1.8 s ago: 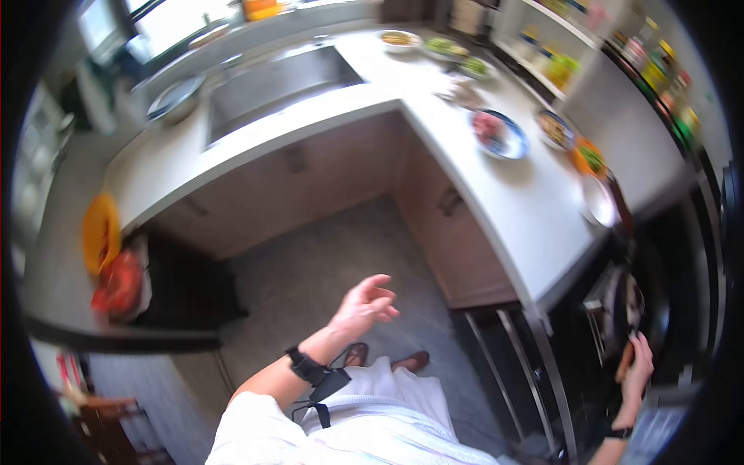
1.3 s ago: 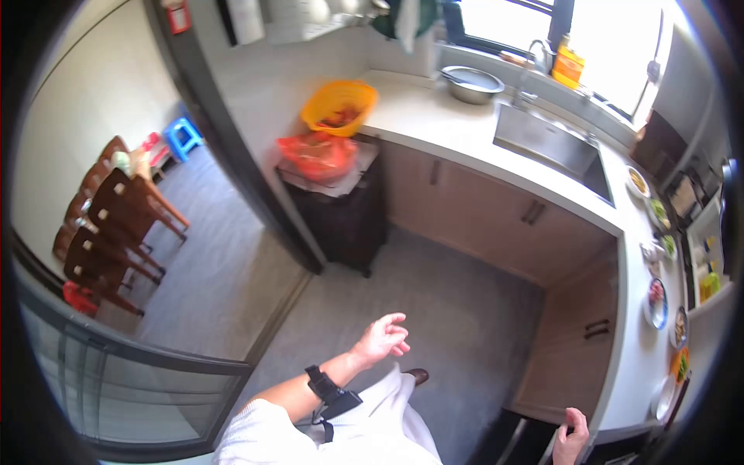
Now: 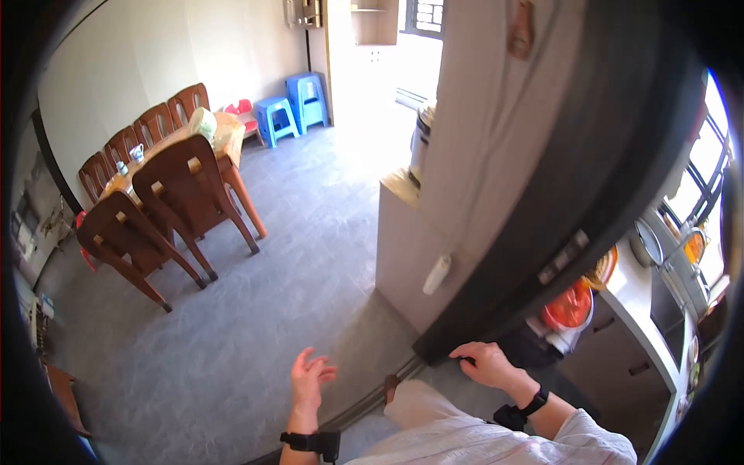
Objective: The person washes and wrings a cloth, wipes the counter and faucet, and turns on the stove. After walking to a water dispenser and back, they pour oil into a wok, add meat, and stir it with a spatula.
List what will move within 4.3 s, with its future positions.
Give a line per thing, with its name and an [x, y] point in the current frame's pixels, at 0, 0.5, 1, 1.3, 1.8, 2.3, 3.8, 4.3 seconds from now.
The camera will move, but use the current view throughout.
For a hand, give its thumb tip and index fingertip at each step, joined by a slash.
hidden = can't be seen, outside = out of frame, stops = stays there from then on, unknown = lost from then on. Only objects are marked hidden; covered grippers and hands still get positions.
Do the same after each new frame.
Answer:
left hand: [318, 362]/[309, 350] [222, 278]/[217, 279] [258, 151]/[256, 152] [258, 134]/[255, 137] [258, 107]/[256, 109] [278, 80]/[276, 81] [277, 65]/[277, 68] [276, 67]/[276, 69]
right hand: [464, 364]/[453, 356] [325, 209]/[318, 207] [335, 133]/[332, 131] [327, 100]/[325, 100] [312, 66]/[309, 64] [332, 38]/[332, 34] [312, 5]/[312, 1] [314, 4]/outside

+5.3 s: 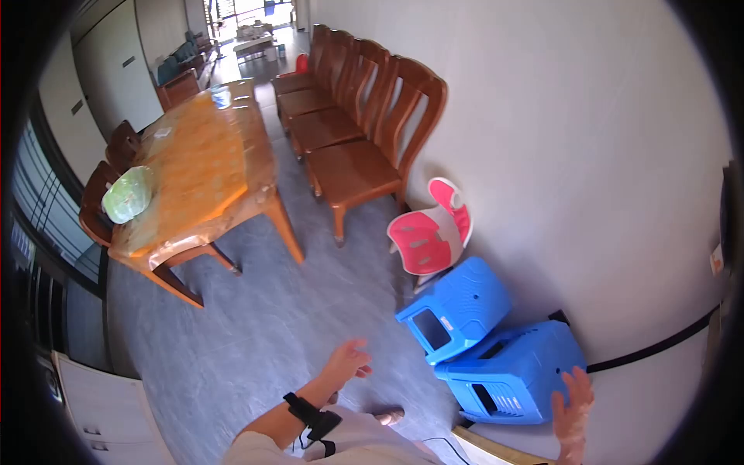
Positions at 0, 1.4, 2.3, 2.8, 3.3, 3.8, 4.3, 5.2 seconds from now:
left hand: [369, 358]/[366, 344] [121, 374]/[116, 369] [61, 309]/[63, 312] [50, 306]/[52, 308] [42, 293]/[44, 297] [39, 312]/[40, 316] unknown
right hand: [557, 398]/[570, 377] [101, 283]/[100, 275] [56, 258]/[56, 254] [46, 259]/[45, 256] [40, 253]/[40, 251] unknown

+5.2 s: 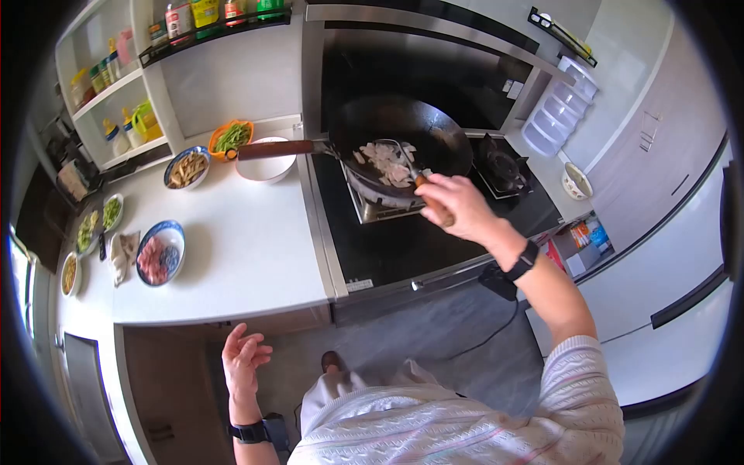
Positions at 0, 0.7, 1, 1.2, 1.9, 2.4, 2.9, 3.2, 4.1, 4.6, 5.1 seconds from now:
metal spatula with wooden handle: [417, 178] [431, 110] [470, 107] [435, 104] [384, 70] [460, 144] [466, 104] [457, 89] [390, 53] [395, 60] [459, 129]
pale meat slices: [387, 164] [375, 142] [379, 140] [375, 136] [377, 136] [391, 146] [392, 143] [378, 139] [377, 128] [396, 125] [391, 138]
left hand: [252, 340]/[246, 326] [226, 184]/[221, 174] [233, 160]/[227, 154] [235, 154]/[235, 148] [235, 159]/[236, 152] [238, 164]/[237, 154] [236, 165]/[234, 154] [234, 167]/[232, 157] [238, 163]/[235, 152] stops
right hand: [429, 209]/[426, 189] [491, 104]/[488, 115] [518, 93]/[518, 101] [492, 109]/[488, 114] [469, 99]/[462, 95] [521, 164]/[517, 168] [514, 94]/[516, 103] [505, 89]/[503, 91] [465, 81]/[457, 77] [447, 64]/[444, 68] [519, 149]/[515, 152]

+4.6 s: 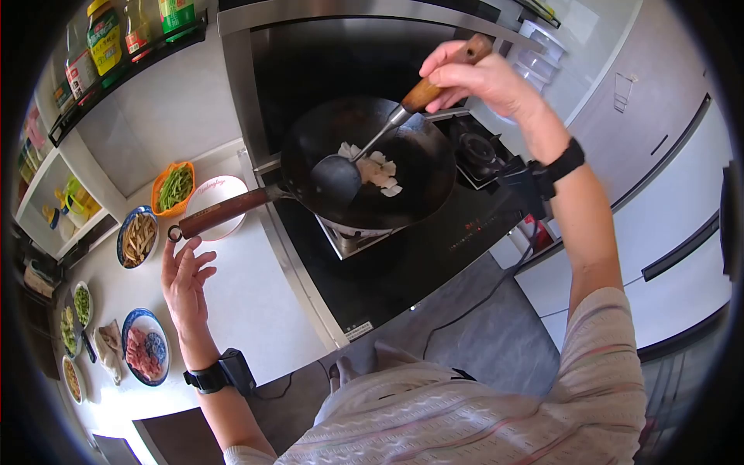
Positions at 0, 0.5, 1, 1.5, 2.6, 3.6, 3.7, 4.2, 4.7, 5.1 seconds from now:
metal spatula with wooden handle: [392, 123] [462, 172] [478, 135] [408, 130] [405, 126] [391, 136] [398, 150] [449, 118] [440, 99] [416, 135]
pale meat slices: [374, 171] [361, 166] [367, 171] [347, 174] [343, 179] [351, 180] [352, 185] [352, 170] [344, 166] [350, 193]
left hand: [186, 251]/[178, 231] [189, 250]/[180, 231] [188, 255]/[177, 235] [185, 259]/[174, 241] [189, 261]/[177, 240] [247, 330]/[235, 309] [251, 336]/[240, 316] [254, 348]/[244, 329] [262, 351]/[250, 333] [264, 351]/[253, 333]
right hand: [438, 76]/[430, 78] [517, 159]/[511, 160] [518, 98]/[517, 103] [466, 114]/[460, 108] [460, 105]/[454, 100] [449, 133]/[442, 123] [463, 147]/[454, 138] [492, 87]/[485, 85] [473, 81]/[468, 79] [476, 108]/[469, 104]

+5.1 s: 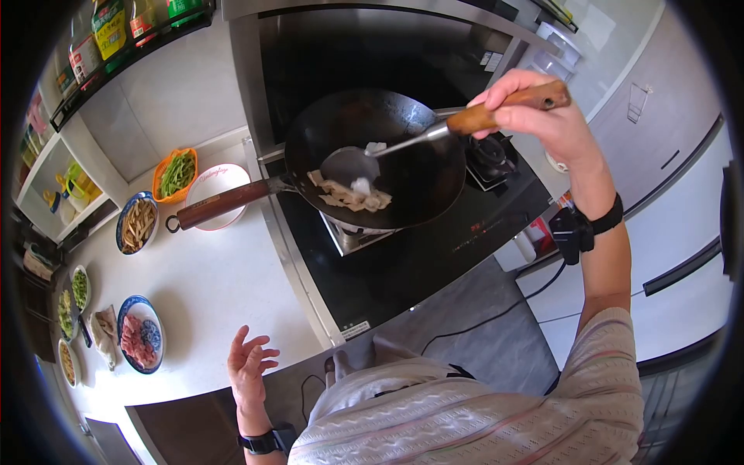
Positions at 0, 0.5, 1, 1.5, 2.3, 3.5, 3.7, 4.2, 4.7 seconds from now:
metal spatula with wooden handle: [428, 135] [438, 131] [490, 115] [414, 118] [457, 133] [450, 133] [495, 120] [424, 106] [452, 156]
pale meat slices: [353, 193] [363, 185] [367, 174] [362, 172] [360, 172] [352, 162] [365, 162] [352, 163] [364, 185]
right hand: [494, 110]/[487, 105] [491, 112]/[487, 107] [527, 82]/[523, 81] [470, 101]/[465, 96] [508, 96]/[503, 99] [501, 97]/[493, 106] [537, 75]/[534, 79] [471, 88]/[465, 85] [512, 135]/[506, 138]

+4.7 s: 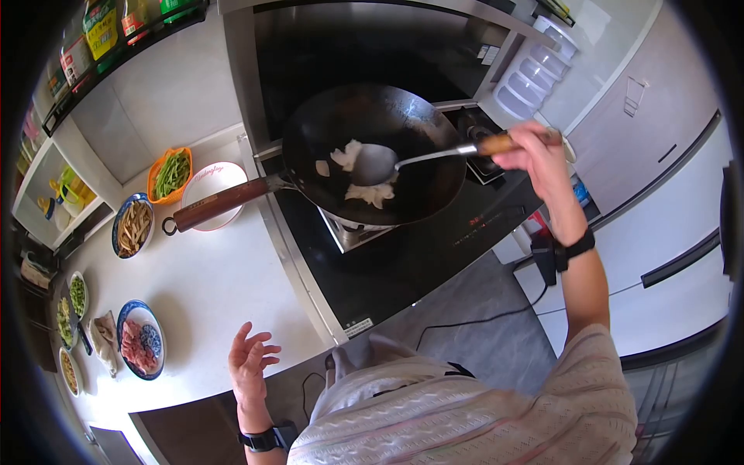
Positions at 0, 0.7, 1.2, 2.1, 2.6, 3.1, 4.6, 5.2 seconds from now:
metal spatula with wooden handle: [455, 151] [499, 146] [463, 103] [449, 125] [420, 142] [482, 112] [476, 174] [456, 131]
pale meat slices: [365, 181] [373, 164] [358, 161] [370, 170] [373, 182] [369, 164] [372, 166] [360, 171]
right hand: [516, 130]/[509, 132] [559, 119]/[552, 122] [507, 91]/[503, 87] [502, 110]/[498, 107] [491, 142]/[486, 135] [530, 71]/[523, 70] [543, 168]/[535, 170] [511, 109]/[505, 108]

